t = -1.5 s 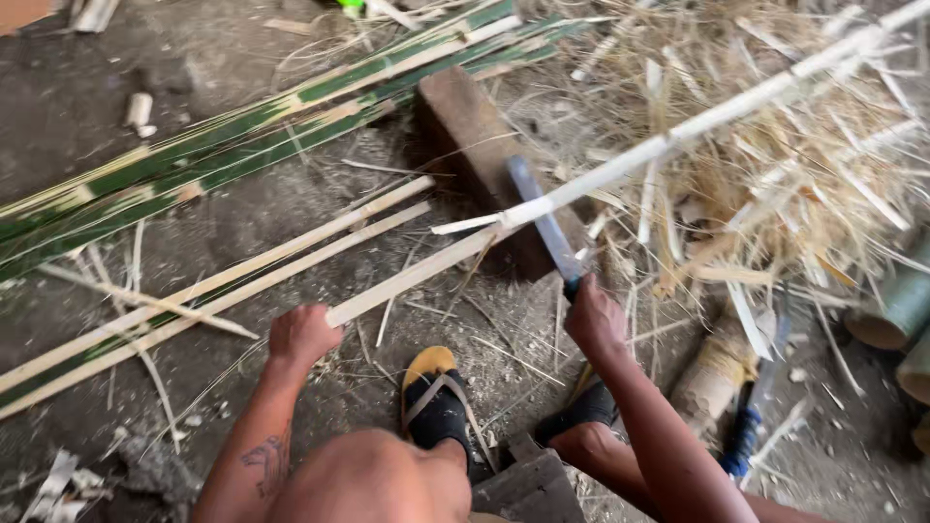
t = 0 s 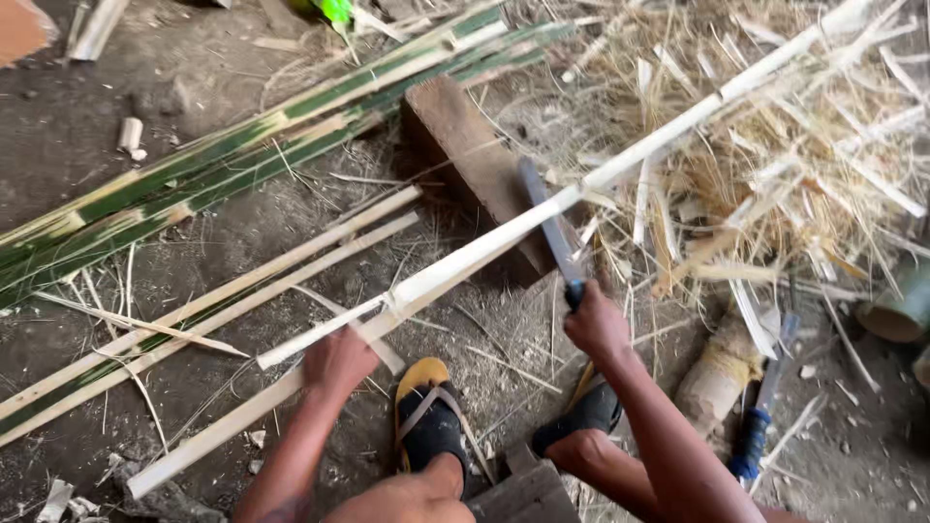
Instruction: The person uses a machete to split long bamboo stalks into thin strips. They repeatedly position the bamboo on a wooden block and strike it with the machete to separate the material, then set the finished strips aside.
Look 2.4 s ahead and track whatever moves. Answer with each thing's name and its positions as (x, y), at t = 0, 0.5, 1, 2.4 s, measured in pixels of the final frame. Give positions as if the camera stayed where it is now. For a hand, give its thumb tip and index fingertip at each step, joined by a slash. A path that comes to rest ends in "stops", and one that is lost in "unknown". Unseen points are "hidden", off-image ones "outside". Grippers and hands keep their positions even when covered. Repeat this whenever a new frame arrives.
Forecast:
machete with dark handle: (554, 235) (528, 250) (490, 284) (562, 204)
long pale bamboo strip: (538, 215) (534, 223) (513, 239) (466, 212)
left hand: (383, 335)/(364, 321) (383, 330)/(373, 325) (359, 356)/(342, 365) (359, 280)/(348, 282)
right hand: (574, 319)/(582, 302) (567, 321)/(566, 306) (546, 356)/(543, 331) (577, 271)/(595, 245)

